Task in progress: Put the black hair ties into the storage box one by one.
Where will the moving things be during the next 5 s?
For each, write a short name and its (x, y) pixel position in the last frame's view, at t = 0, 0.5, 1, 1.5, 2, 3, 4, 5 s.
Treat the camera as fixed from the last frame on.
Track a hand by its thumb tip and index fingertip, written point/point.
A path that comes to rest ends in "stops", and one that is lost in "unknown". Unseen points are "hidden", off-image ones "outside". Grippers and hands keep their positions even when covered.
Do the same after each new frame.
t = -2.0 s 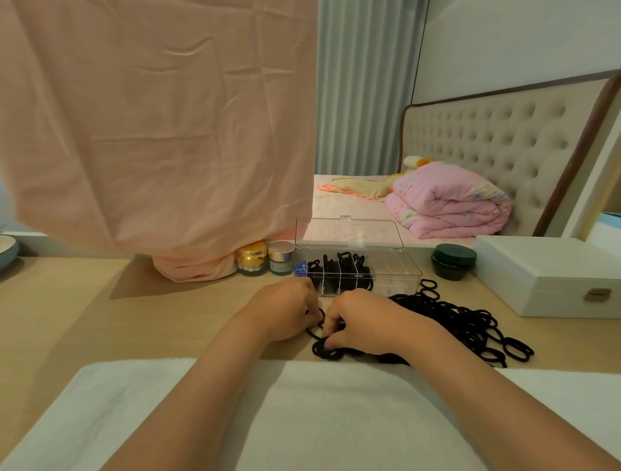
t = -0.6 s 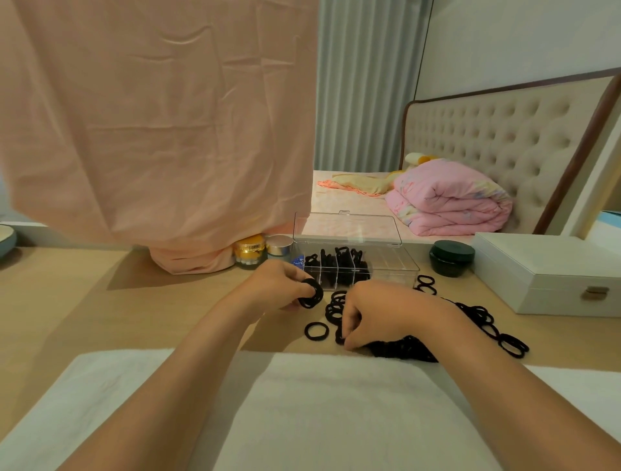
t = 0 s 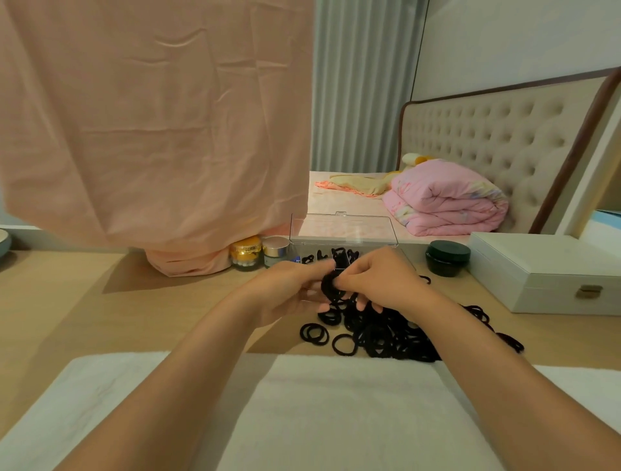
bunch of black hair ties: (332, 285) (300, 285) (295, 290) (323, 281) (351, 259) (373, 263) hidden hidden
left hand: (335, 271)/(340, 282) (298, 286)/(303, 278) (296, 287)/(303, 279) (319, 271)/(328, 278) (353, 256)/(358, 245) (358, 254)/(365, 248) (374, 260)/(377, 244) (458, 270)/(464, 254)
right hand: (333, 278)/(336, 284) (343, 334)/(344, 339) (307, 324)/(306, 325) (326, 273)/(322, 277) (354, 255)/(351, 247) (379, 257)/(380, 264) (402, 245)/(383, 244) (452, 265)/(451, 277)

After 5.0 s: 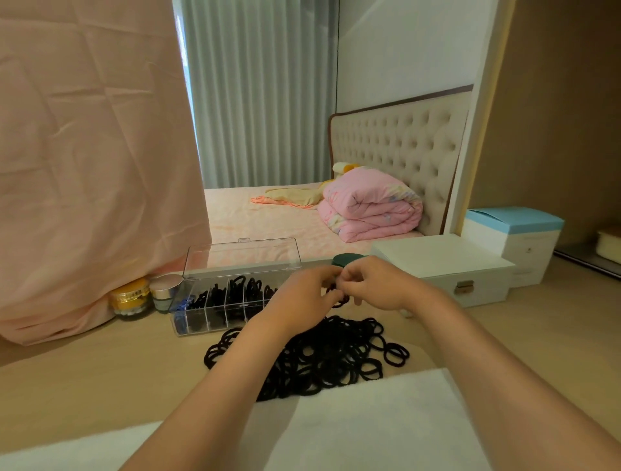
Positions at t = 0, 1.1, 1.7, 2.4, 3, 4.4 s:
bunch of black hair ties: (337, 295) (343, 320) (316, 316) (268, 303) (261, 299) (272, 290)
left hand: (343, 289)/(350, 271) (341, 320)/(337, 324) (315, 315)/(320, 308) (271, 298)/(276, 294) (255, 307)/(268, 296) (253, 289)/(261, 265)
right hand: (340, 284)/(341, 295) (352, 312)/(353, 319) (361, 317)/(360, 321) (298, 311)/(293, 308) (250, 297)/(257, 297) (276, 283)/(281, 283)

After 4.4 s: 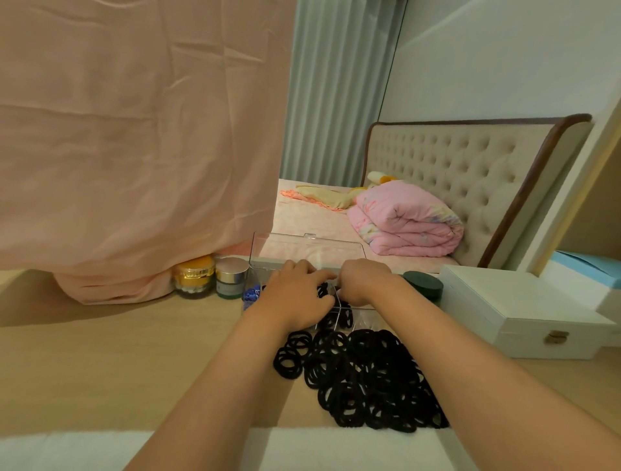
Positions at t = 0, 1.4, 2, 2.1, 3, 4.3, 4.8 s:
bunch of black hair ties: hidden (348, 343) (364, 319) (359, 314) (333, 316) (302, 317) (334, 318)
left hand: (329, 292)/(336, 268) (344, 343)/(353, 335) (366, 321)/(365, 309) (355, 312)/(356, 312) (338, 319)/(335, 323) (305, 319)/(300, 317) (336, 310)/(339, 321)
right hand: (344, 289)/(347, 290) (355, 340)/(360, 328) (358, 319)/(359, 322) (356, 317)/(354, 321) (343, 315)/(338, 288) (323, 338)/(325, 338) (334, 312)/(340, 317)

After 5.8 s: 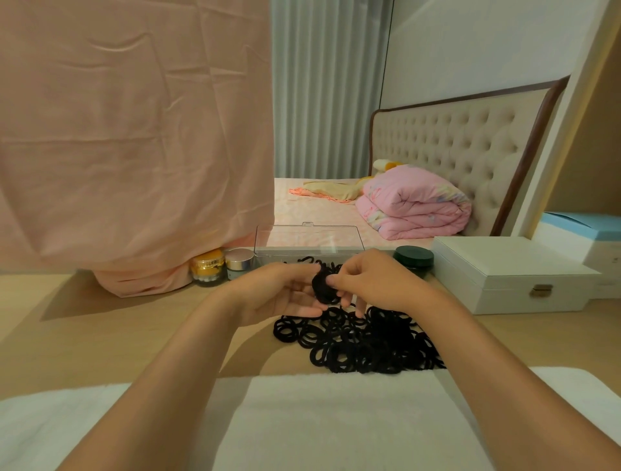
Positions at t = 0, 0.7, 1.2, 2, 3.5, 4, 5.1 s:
bunch of black hair ties: (326, 286) (352, 247) (351, 269) (347, 273) hidden hidden hidden
bunch of black hair ties: hidden hidden hidden hidden (314, 313) (322, 299) (297, 294)
left hand: (322, 273)/(332, 287) (347, 241)/(343, 237) (340, 269)/(344, 253) (352, 279)/(353, 265) (316, 305)/(317, 310) (322, 296)/(321, 300) (294, 291)/(298, 291)
right hand: (327, 277)/(336, 295) (353, 241)/(349, 246) (350, 264)/(356, 267) (360, 282)/(357, 298) (340, 323)/(338, 322) (335, 289)/(333, 298) (327, 334)/(336, 334)

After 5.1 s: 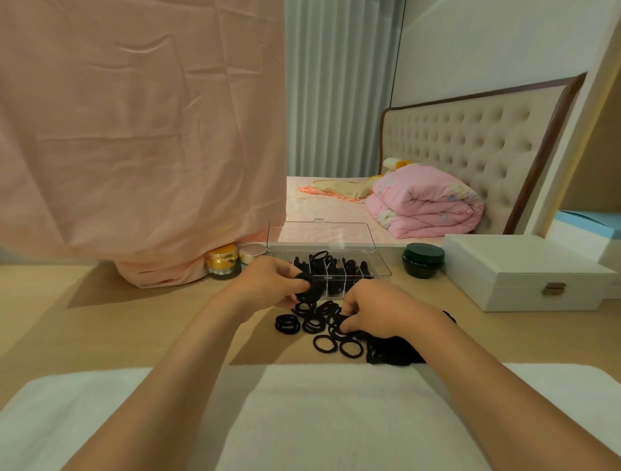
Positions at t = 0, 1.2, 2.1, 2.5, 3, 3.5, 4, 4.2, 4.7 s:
bunch of black hair ties: (310, 287) (326, 286) (327, 289) (339, 283) (355, 258) (384, 246) (375, 266) stops
left hand: (306, 284)/(310, 284) (323, 286)/(322, 284) (324, 289)/(324, 285) (334, 271)/(342, 281) (348, 258)/(358, 253) (371, 245)/(369, 244) (368, 264)/(370, 247) stops
right hand: (338, 327)/(347, 327) (344, 265)/(349, 267) (346, 262)/(339, 265) (343, 278)/(344, 284) (356, 252)/(350, 249) (380, 242)/(383, 243) (370, 261)/(380, 256) (375, 259)/(383, 267) (382, 268)/(388, 278)

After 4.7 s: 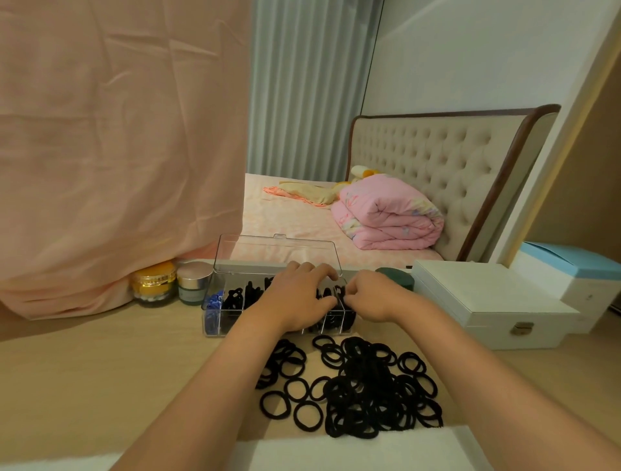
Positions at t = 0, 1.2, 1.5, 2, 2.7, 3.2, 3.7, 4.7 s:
bunch of black hair ties: hidden hidden (353, 365) (343, 341) (315, 338) (311, 335) (324, 333) (331, 327)
left hand: (334, 295)/(338, 273) (347, 324)/(352, 324) (356, 376)/(370, 355) (353, 329)/(351, 316) (319, 340)/(312, 349) (315, 334)/(315, 338) (332, 342)/(334, 335) (324, 307)/(334, 322)
right hand: (348, 299)/(355, 314) (364, 331)/(359, 335) (357, 385)/(368, 364) (336, 327)/(334, 316) (336, 351)/(352, 351) (340, 321)/(332, 319) (319, 331)/(328, 306) (327, 326)/(326, 311)

